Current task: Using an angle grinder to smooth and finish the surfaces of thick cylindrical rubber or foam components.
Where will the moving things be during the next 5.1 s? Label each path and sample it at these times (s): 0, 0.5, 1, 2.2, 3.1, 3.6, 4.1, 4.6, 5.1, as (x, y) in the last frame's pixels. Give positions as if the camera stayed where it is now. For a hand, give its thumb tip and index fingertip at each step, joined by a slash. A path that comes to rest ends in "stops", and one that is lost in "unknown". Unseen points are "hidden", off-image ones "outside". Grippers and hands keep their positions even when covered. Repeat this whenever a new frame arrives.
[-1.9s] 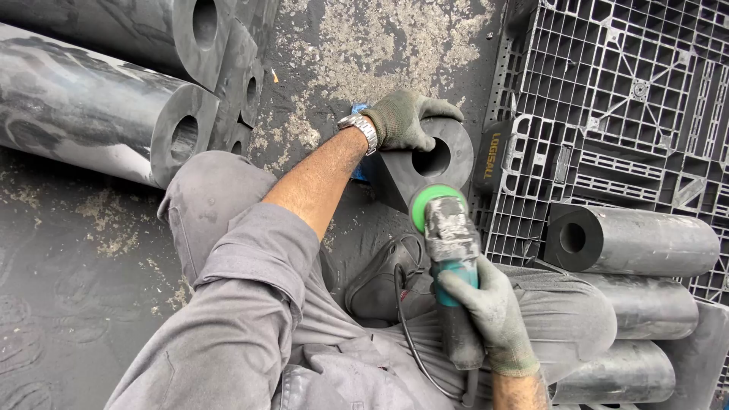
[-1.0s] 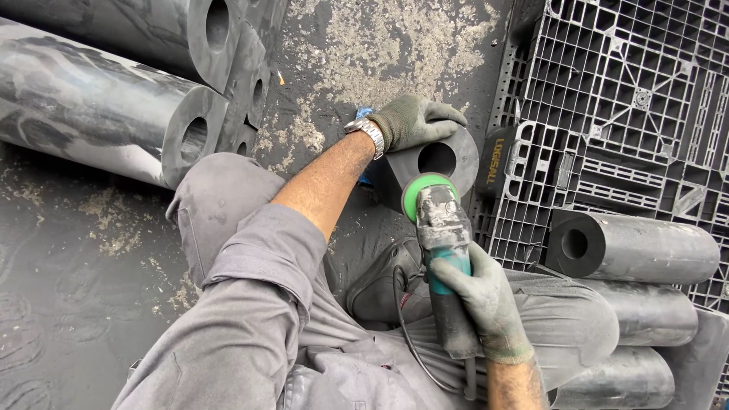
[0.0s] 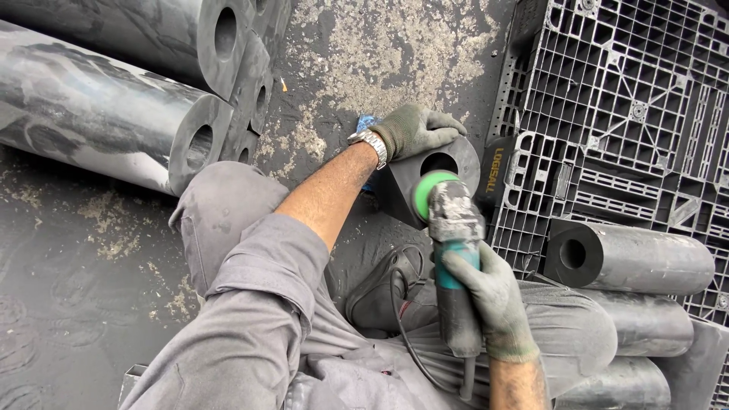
teal angle grinder with green disc: (454, 255) (477, 267) (509, 291) (489, 295) (491, 298) (489, 290) (487, 286) (510, 287) (495, 290)
dark hollow rubber cylinder: (424, 177) (427, 180) (446, 186) (440, 186) (439, 186) (435, 186) (435, 185) (432, 187) (434, 177)
left hand: (455, 137)/(463, 130) (456, 138)/(462, 134) (438, 159)/(401, 127) (444, 177)/(453, 125) (442, 178)/(453, 127) (451, 140)/(451, 120) (446, 136)/(449, 123) (443, 139)/(447, 125) (430, 163)/(432, 108)
right hand: (450, 256)/(446, 248) (478, 260)/(467, 254) (514, 288)/(499, 280) (486, 295)/(478, 283) (488, 295)/(480, 285) (486, 289)/(479, 277) (487, 283)/(477, 274) (514, 284)/(500, 275) (494, 291)/(484, 279)

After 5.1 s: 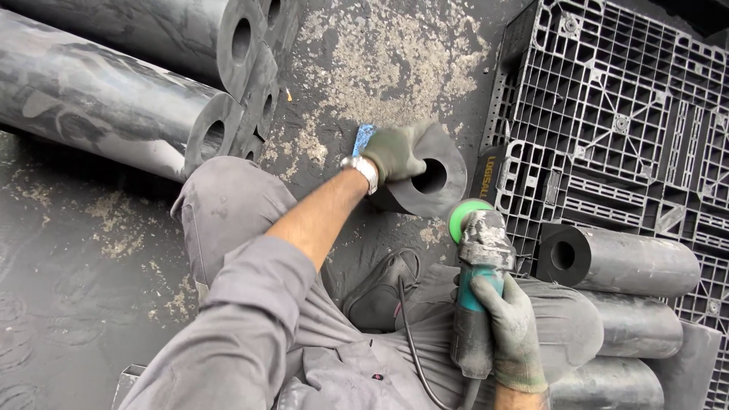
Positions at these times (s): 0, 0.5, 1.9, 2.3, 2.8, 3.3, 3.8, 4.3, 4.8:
teal angle grinder with green disc: (480, 280) (457, 271) (445, 264) (446, 257) (458, 253) (460, 253) (465, 267) (465, 273) (456, 268)
left hand: (419, 162)/(422, 111) (430, 169)/(448, 126) (445, 138)/(446, 127) stops
right hand: (478, 279)/(470, 270) (452, 268)/(445, 261) (441, 261)/(436, 253) (440, 258)/(440, 249) (455, 250)/(451, 243) (455, 249)/(449, 242) (462, 264)/(455, 258) (462, 270)/(456, 263) (450, 268)/(447, 259)

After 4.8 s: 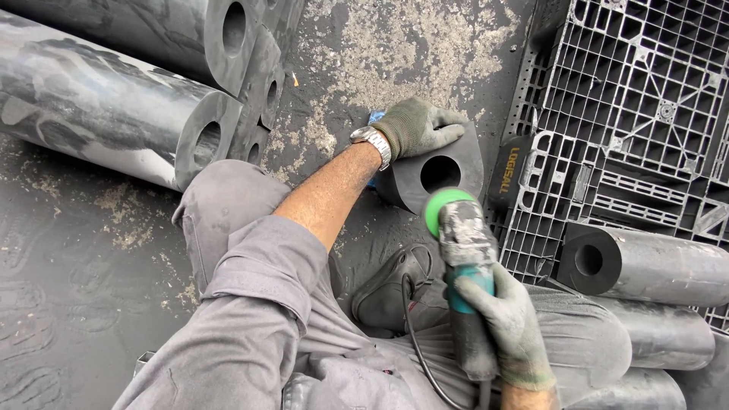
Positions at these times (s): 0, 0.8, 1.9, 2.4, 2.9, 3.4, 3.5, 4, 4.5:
teal angle grinder with green disc: (468, 279) (443, 268) (455, 289) (450, 271) (455, 280) (449, 272) (473, 279) (477, 270) (476, 268)
left hand: (461, 131)/(463, 120) (458, 116)/(454, 115) (433, 163)/(443, 92) (438, 164)/(449, 92) (442, 160)/(450, 89) (445, 159)/(449, 88) (447, 160)/(452, 89) (455, 138)/(451, 92) (451, 127)/(450, 92)
right hand: (462, 281)/(459, 267) (437, 269)/(436, 255) (451, 290)/(447, 279) (444, 275)/(444, 262) (450, 282)/(448, 265) (442, 274)/(440, 258) (469, 277)/(463, 263) (476, 268)/(466, 259) (477, 264)/(469, 255)

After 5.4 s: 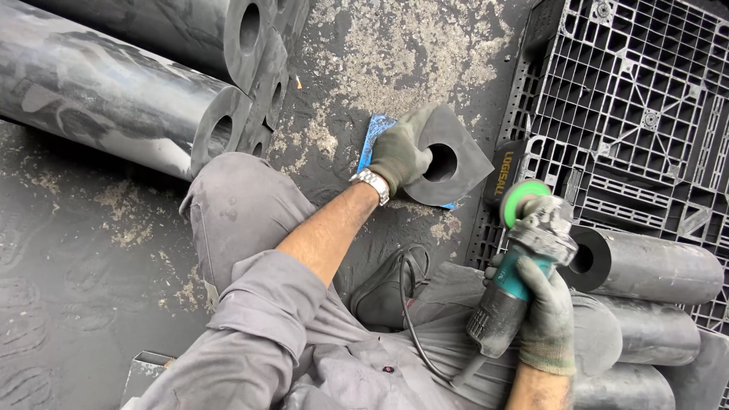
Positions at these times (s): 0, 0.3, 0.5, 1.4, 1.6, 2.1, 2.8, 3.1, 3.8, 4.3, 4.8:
teal angle grinder with green disc: (519, 268) (504, 259) (492, 259) (488, 230) (477, 234) (482, 228) (514, 296) (512, 291) (495, 275) (479, 265) (448, 220)
dark hollow rubber cylinder: (439, 158) (432, 164) (432, 165) (429, 166) (428, 164) (429, 166) (436, 168) (429, 151) (430, 161) (402, 162) (431, 176)
left hand: (425, 154)/(428, 103) (433, 155)/(457, 112) (436, 156)/(458, 114) (444, 126)/(452, 115) (439, 123)/(450, 114) (441, 125)/(449, 118) (452, 219)/(429, 189) (458, 181)/(425, 168) (395, 140)/(377, 152) (359, 138)/(358, 143) (422, 198)/(421, 199)
right hand: (526, 262)/(511, 252) (495, 251)/(495, 247) (480, 253)/(479, 247) (480, 221)/(476, 217) (468, 227)/(464, 223) (474, 217)/(470, 213) (524, 285)/(513, 277) (520, 279)/(507, 271) (499, 263)/(488, 258) (482, 254)/(472, 252) (448, 210)/(451, 206)

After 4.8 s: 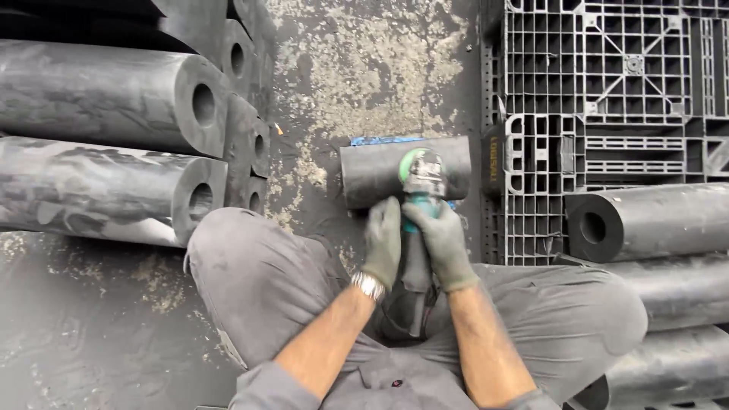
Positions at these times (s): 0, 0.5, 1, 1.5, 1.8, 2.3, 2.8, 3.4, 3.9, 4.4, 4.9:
teal angle grinder with green disc: (419, 216) (348, 196) (355, 191) (364, 195) (367, 192) (397, 186) (429, 179) (507, 192) (557, 336) (690, 291) (562, 153)
left hand: (391, 202)/(395, 201) (340, 217)/(347, 215) (355, 211)/(356, 211) (370, 210)/(370, 208) (375, 210)/(372, 209) (403, 204)/(397, 202) (431, 198)/(425, 196) (489, 234)/(467, 212) (505, 380)/(499, 336) (443, 238)/(446, 234) (395, 195)/(402, 198)
right hand: (409, 209)/(415, 202) (334, 195)/(347, 198) (349, 187)/(354, 191) (362, 188)/(365, 192) (364, 187)/(367, 191) (396, 181)/(396, 187) (429, 172)/(425, 177) (523, 164)/(503, 170) (598, 329)/(529, 268) (712, 290)/(642, 252) (534, 154)/(558, 163)

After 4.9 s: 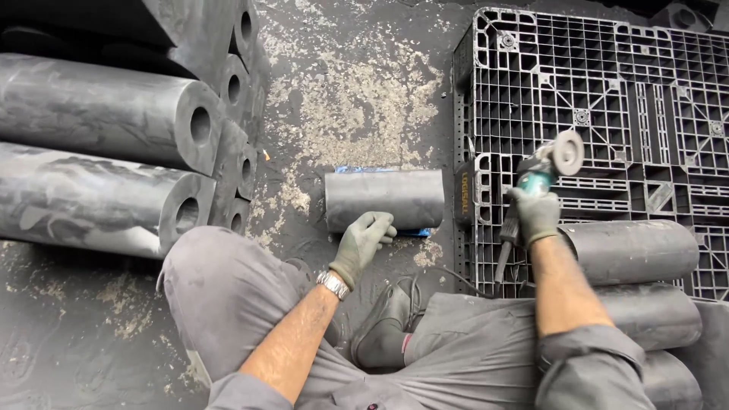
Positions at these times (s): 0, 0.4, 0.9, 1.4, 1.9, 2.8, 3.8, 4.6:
teal angle grinder with green disc: (535, 184) (521, 186) (514, 188) (525, 195) stops
dark hollow rubber cylinder: (384, 200) (384, 200) (384, 200) (392, 199) (415, 194) (13, 185) outside hidden
left hand: (385, 216)/(392, 220) (398, 225)/(397, 225) (406, 229)/(403, 228) (341, 191)/(327, 192) (362, 176)/(348, 175) outside outside (473, 305)/(482, 282)
right hand: (512, 187)/(533, 195) (495, 197)/(523, 198) (491, 201)/(525, 195) (470, 180)/(485, 185) (467, 159)/(453, 163) outside (80, 137)/(97, 72) (597, 381)/(581, 351)

